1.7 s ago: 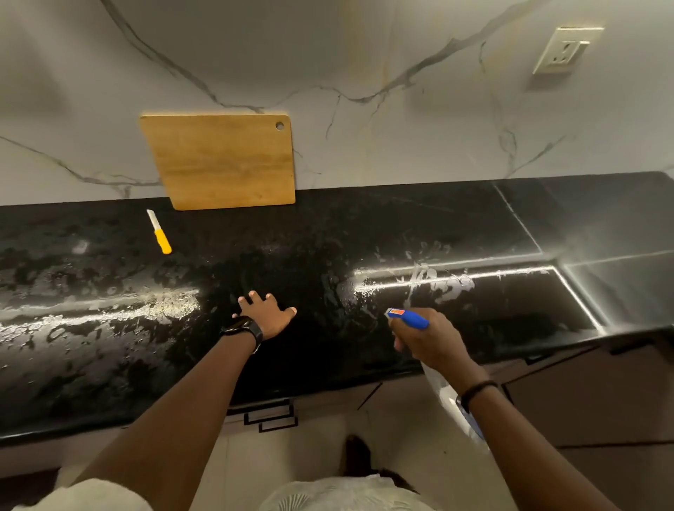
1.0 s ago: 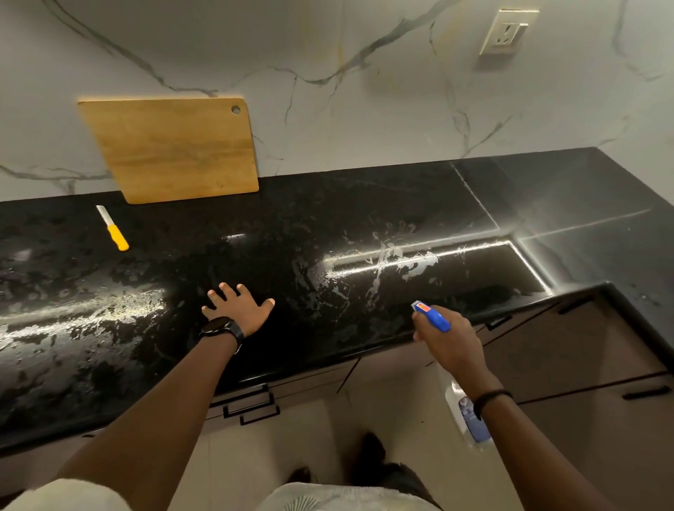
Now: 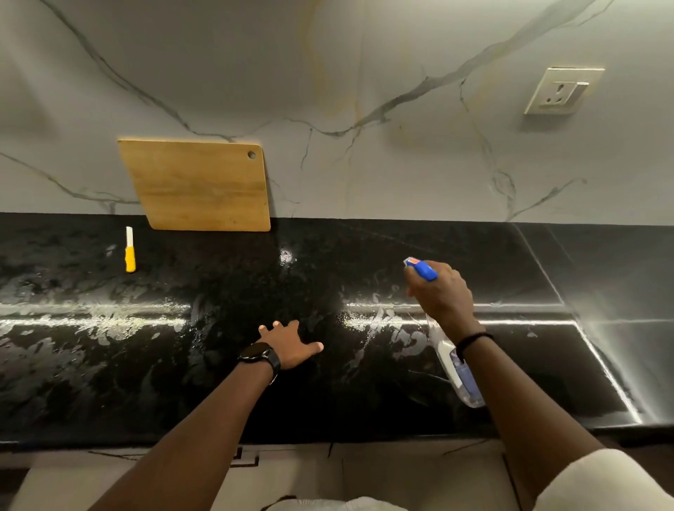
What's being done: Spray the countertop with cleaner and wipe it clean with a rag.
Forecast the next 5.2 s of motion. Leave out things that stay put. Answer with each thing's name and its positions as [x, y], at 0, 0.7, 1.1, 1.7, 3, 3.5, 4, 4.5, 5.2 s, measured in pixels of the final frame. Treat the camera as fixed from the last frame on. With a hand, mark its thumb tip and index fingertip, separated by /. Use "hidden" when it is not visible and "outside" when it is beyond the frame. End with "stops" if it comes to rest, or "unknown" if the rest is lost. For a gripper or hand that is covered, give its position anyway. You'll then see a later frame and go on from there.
clear spray bottle with blue nozzle: [444, 339] [457, 304] [470, 327] [469, 357] outside [510, 427] [545, 339] [612, 359] [588, 485]
left hand: [321, 344]/[292, 323] [326, 334]/[296, 319] [327, 333]/[296, 318] [326, 338]/[298, 318] [346, 376]/[336, 337] [382, 355]/[374, 320] [382, 369]/[366, 330] [377, 359]/[366, 322] [386, 361]/[371, 321]
right hand: [410, 265]/[415, 288] [425, 238]/[430, 258] [439, 254]/[445, 279] [442, 280]/[448, 304] [469, 437]/[472, 476] [484, 332]/[493, 360] [510, 260]/[509, 282] [592, 273]/[584, 298] [564, 394]/[561, 422]

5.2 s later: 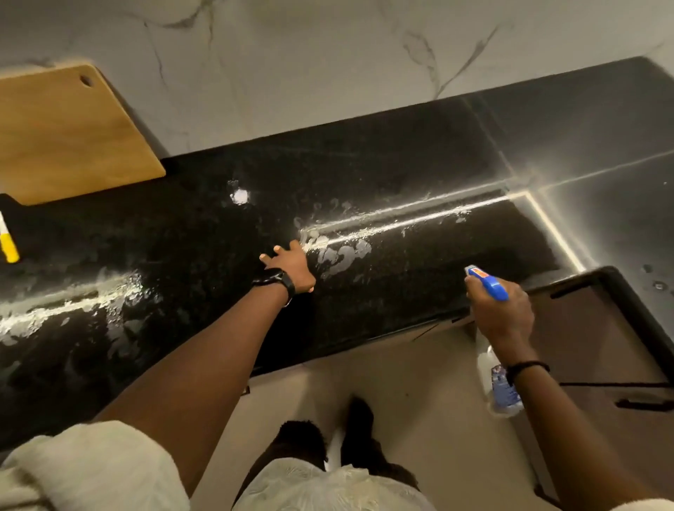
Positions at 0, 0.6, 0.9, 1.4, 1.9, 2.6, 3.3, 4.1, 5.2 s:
clear spray bottle with blue nozzle: [495, 353] [159, 394] outside outside outside outside outside outside outside
left hand: [314, 288]/[294, 252] [90, 394]/[105, 355] outside outside outside outside outside outside outside
right hand: [475, 278]/[474, 304] [92, 341]/[84, 349] outside outside outside outside outside outside outside

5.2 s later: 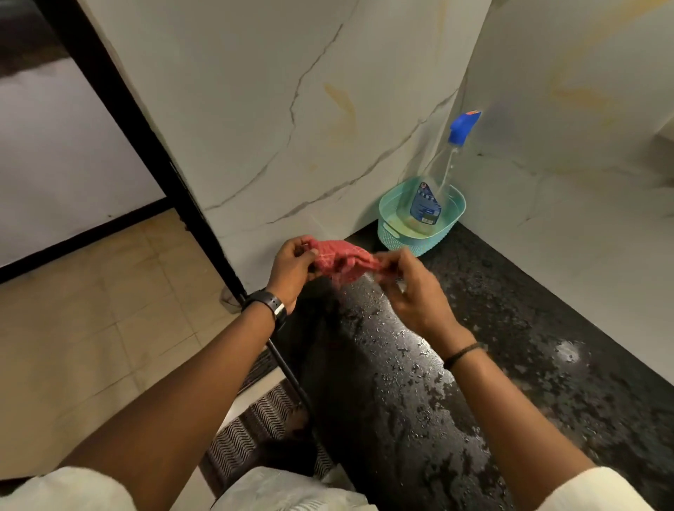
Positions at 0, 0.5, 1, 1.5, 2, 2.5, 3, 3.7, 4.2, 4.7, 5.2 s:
red checked rag: [342, 259] [342, 310] [292, 312] [367, 340] [294, 330] [395, 316] [329, 309] [435, 284] [473, 272] [432, 333] [507, 303]
left hand: [315, 254]/[315, 243] [268, 324]/[260, 304] [246, 311]/[240, 299] [279, 325]/[257, 309] [276, 306]/[258, 304] [314, 336]/[277, 306] [308, 318]/[273, 298] [355, 329]/[336, 301] stops
right hand: [378, 278]/[381, 270] [331, 311]/[335, 284] [273, 312]/[280, 285] [351, 332]/[358, 305] [280, 328]/[286, 303] [380, 307]/[387, 283] [317, 309]/[323, 282] [423, 276]/[435, 258] [460, 262]/[474, 251] [418, 322]/[439, 303] [493, 292]/[512, 283]

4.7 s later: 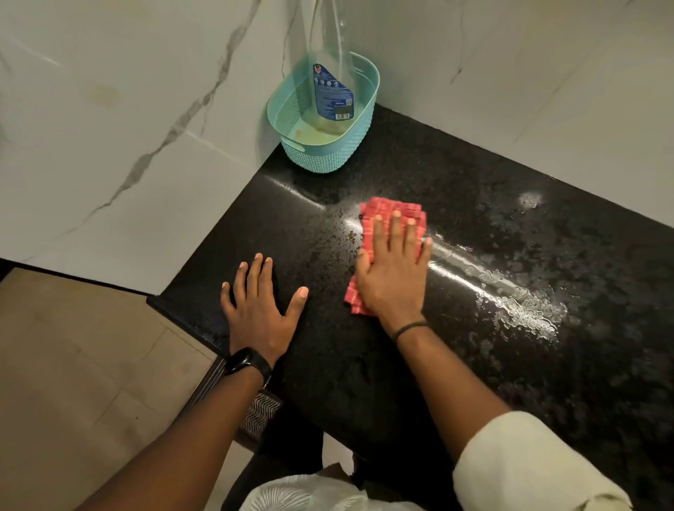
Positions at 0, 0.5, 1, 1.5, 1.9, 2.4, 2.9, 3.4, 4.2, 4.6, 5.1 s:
red checked rag: [386, 254] [462, 187] [369, 268] [441, 292] [402, 246] [311, 277] [404, 386] [323, 297] [488, 342] [409, 280] [536, 314]
left hand: [300, 287]/[266, 261] [298, 285]/[267, 260] [299, 285]/[267, 260] [300, 285]/[268, 260] [301, 285]/[269, 259] [288, 287]/[260, 257] [308, 318]/[287, 275] [289, 314]/[275, 272] [386, 301]/[370, 259] [382, 298]/[360, 250] [396, 308]/[371, 256]
right hand: [366, 248]/[385, 216] [444, 179]/[463, 159] [352, 262]/[365, 227] [423, 285]/[448, 255] [382, 243]/[400, 212] [294, 288]/[306, 252] [383, 378]/[407, 339] [303, 304]/[320, 269] [467, 325]/[499, 298] [390, 283]/[410, 252] [514, 304]/[540, 277]

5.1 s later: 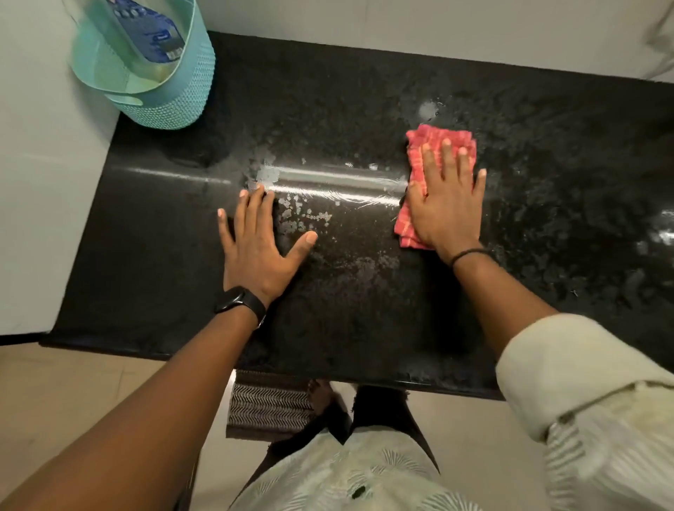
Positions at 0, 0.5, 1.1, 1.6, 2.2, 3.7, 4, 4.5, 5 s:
red checked rag: [437, 185] [391, 93] [397, 94] [328, 236] [433, 267] [496, 272] [469, 323] [524, 217] [533, 170]
left hand: [308, 230]/[267, 192] [311, 228]/[268, 191] [303, 226]/[263, 193] [307, 227]/[268, 194] [303, 226]/[268, 192] [393, 237]/[373, 207] [413, 193]/[379, 167] [414, 191]/[377, 167] [422, 193]/[381, 165]
right hand: [415, 184]/[429, 150] [366, 91]/[382, 63] [383, 95]/[395, 68] [310, 242]/[316, 199] [411, 266]/[432, 227] [476, 276]/[495, 239] [444, 325]/[466, 281] [509, 223]/[525, 191] [512, 168]/[530, 139]

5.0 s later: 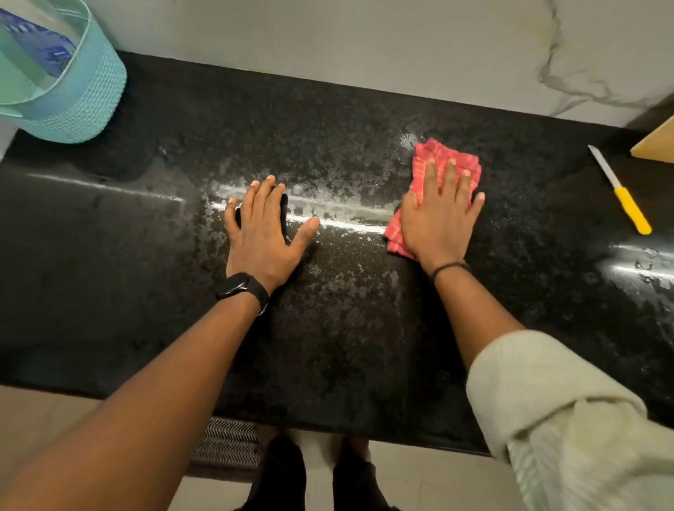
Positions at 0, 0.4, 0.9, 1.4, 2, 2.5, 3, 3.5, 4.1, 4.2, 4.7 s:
red checked rag: [436, 198] [326, 226] [420, 141] [303, 186] [452, 229] [414, 178] [364, 346] [505, 330] [511, 299] [556, 327] [545, 245]
left hand: [310, 217]/[277, 187] [300, 214]/[266, 181] [311, 216]/[276, 182] [304, 214]/[265, 179] [311, 218]/[275, 185] [309, 212]/[275, 183] [313, 215]/[278, 185] [320, 241]/[301, 205] [428, 238]/[390, 204] [430, 239]/[390, 204] [437, 238]/[395, 203]
right hand: [413, 195]/[435, 167] [309, 227]/[315, 188] [391, 135]/[410, 109] [288, 198]/[286, 164] [431, 224]/[451, 191] [402, 183]/[417, 152] [341, 346]/[355, 298] [484, 336]/[509, 300] [496, 306]/[518, 271] [534, 322]/[560, 290] [522, 233]/[544, 206]

